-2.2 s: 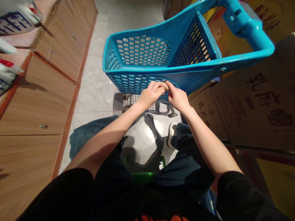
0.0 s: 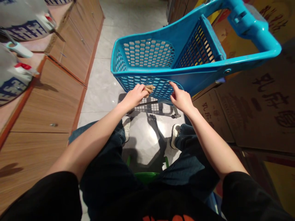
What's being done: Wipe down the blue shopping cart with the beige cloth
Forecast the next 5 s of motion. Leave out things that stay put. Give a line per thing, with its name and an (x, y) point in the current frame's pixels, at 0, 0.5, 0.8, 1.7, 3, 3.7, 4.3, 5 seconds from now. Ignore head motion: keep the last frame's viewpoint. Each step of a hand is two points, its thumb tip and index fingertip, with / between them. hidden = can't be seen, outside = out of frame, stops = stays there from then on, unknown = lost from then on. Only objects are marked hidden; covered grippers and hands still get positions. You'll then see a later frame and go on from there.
beige cloth: (149, 89) (144, 89) (140, 81) (136, 82) (143, 91) (149, 80) (150, 77) (155, 89)
left hand: (144, 95)/(148, 95) (140, 95)/(143, 96) (138, 90)/(140, 90) (132, 91)/(135, 91) (137, 96)/(140, 97) (143, 87)/(148, 88) (146, 87)/(150, 88) (148, 95)/(154, 95)

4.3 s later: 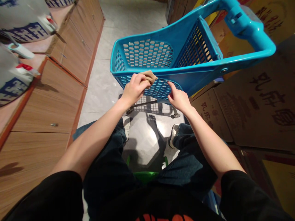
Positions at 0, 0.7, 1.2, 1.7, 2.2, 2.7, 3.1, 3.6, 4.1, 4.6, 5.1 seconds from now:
beige cloth: (149, 77) (154, 89) (155, 84) (157, 82) (158, 82) (160, 83) (160, 83) (158, 84) (155, 85) (155, 82) (154, 81)
left hand: (145, 86)/(149, 88) (147, 95)/(153, 94) (149, 92)/(154, 92) (151, 91)/(154, 91) (152, 91)/(155, 92) (153, 91)/(157, 92) (153, 90)/(156, 90) (151, 90)/(154, 91) (147, 90)/(153, 91) (147, 88)/(151, 90) (148, 88)/(151, 90)

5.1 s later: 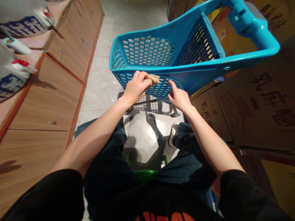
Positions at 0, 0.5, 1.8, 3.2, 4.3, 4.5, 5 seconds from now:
beige cloth: (154, 79) (154, 80) (154, 80) (155, 83) (167, 83) (162, 88) (164, 85)
left hand: (148, 86)/(151, 88) (147, 88)/(150, 89) (147, 88)/(151, 88) (150, 89)/(152, 91) (154, 84)/(159, 69) (147, 82)/(150, 62) (147, 84)/(151, 65)
right hand: (170, 95)/(169, 81) (170, 95)/(169, 81) (170, 95)/(169, 81) (170, 95)/(169, 81) (169, 91)/(164, 87) (166, 94)/(160, 91) (167, 91)/(162, 88)

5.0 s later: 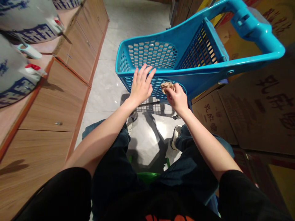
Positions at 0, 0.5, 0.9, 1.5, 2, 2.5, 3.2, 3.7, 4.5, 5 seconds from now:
blue shopping cart: (182, 65) (182, 64) (181, 64) (181, 64) (180, 65) (179, 65) (179, 65) (181, 65) (179, 65) (175, 65)
beige cloth: (167, 87) (171, 84) (169, 85) (175, 83) (176, 81) (173, 77) (193, 74) (200, 74) (208, 74) (209, 76)
left hand: (150, 86)/(155, 68) (152, 88)/(158, 69) (157, 90)/(163, 77) (158, 90)/(162, 81) (157, 90)/(162, 80) (156, 90)/(162, 81) (155, 89)/(161, 84) (162, 88)/(167, 81) (171, 81)/(177, 66) (168, 82)/(173, 69)
right hand: (170, 93)/(165, 90) (173, 91)/(169, 88) (172, 92)/(168, 88) (176, 90)/(172, 86) (177, 90)/(175, 82) (173, 87)/(171, 77) (189, 84)/(188, 75) (194, 83)/(194, 75) (203, 83)/(203, 73) (204, 85)/(203, 76)

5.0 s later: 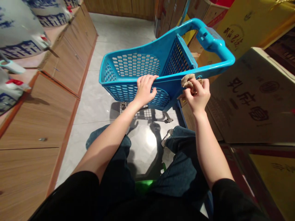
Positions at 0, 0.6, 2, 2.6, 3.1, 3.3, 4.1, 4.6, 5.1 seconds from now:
blue shopping cart: (159, 74) (156, 76) (161, 72) (161, 70) (158, 71) (158, 69) (159, 65) (160, 67) (161, 71)
beige cloth: (189, 82) (191, 80) (175, 71) (173, 71) (176, 68) (170, 68) (174, 61) (180, 57) (193, 51)
left hand: (154, 89)/(158, 77) (150, 85)/(153, 80) (146, 74)/(145, 75) (156, 85)/(158, 73) (147, 75)/(149, 74) (147, 74)/(150, 75) (141, 69)/(144, 81) (168, 69)/(163, 77) (147, 67)/(143, 76)
right hand: (186, 90)/(184, 81) (191, 89)/(191, 81) (182, 73)/(176, 78) (177, 76)/(173, 81) (183, 75)/(173, 74) (175, 76)/(167, 76) (170, 72)/(164, 75) (179, 66)/(172, 65) (191, 59)/(182, 59)

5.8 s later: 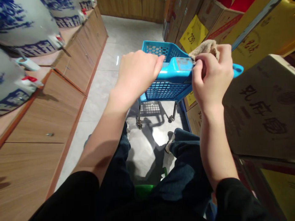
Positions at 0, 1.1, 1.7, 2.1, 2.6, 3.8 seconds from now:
beige cloth: (206, 50) (195, 49) (183, 52) (203, 50) (192, 51) (196, 52)
left hand: (163, 56)/(149, 74) (162, 64)/(153, 79) stops
right hand: (195, 60)/(191, 62) (188, 61)/(184, 63) (183, 66)/(177, 64) (194, 65)/(190, 62) (188, 66)/(183, 58) (192, 64)/(187, 64)

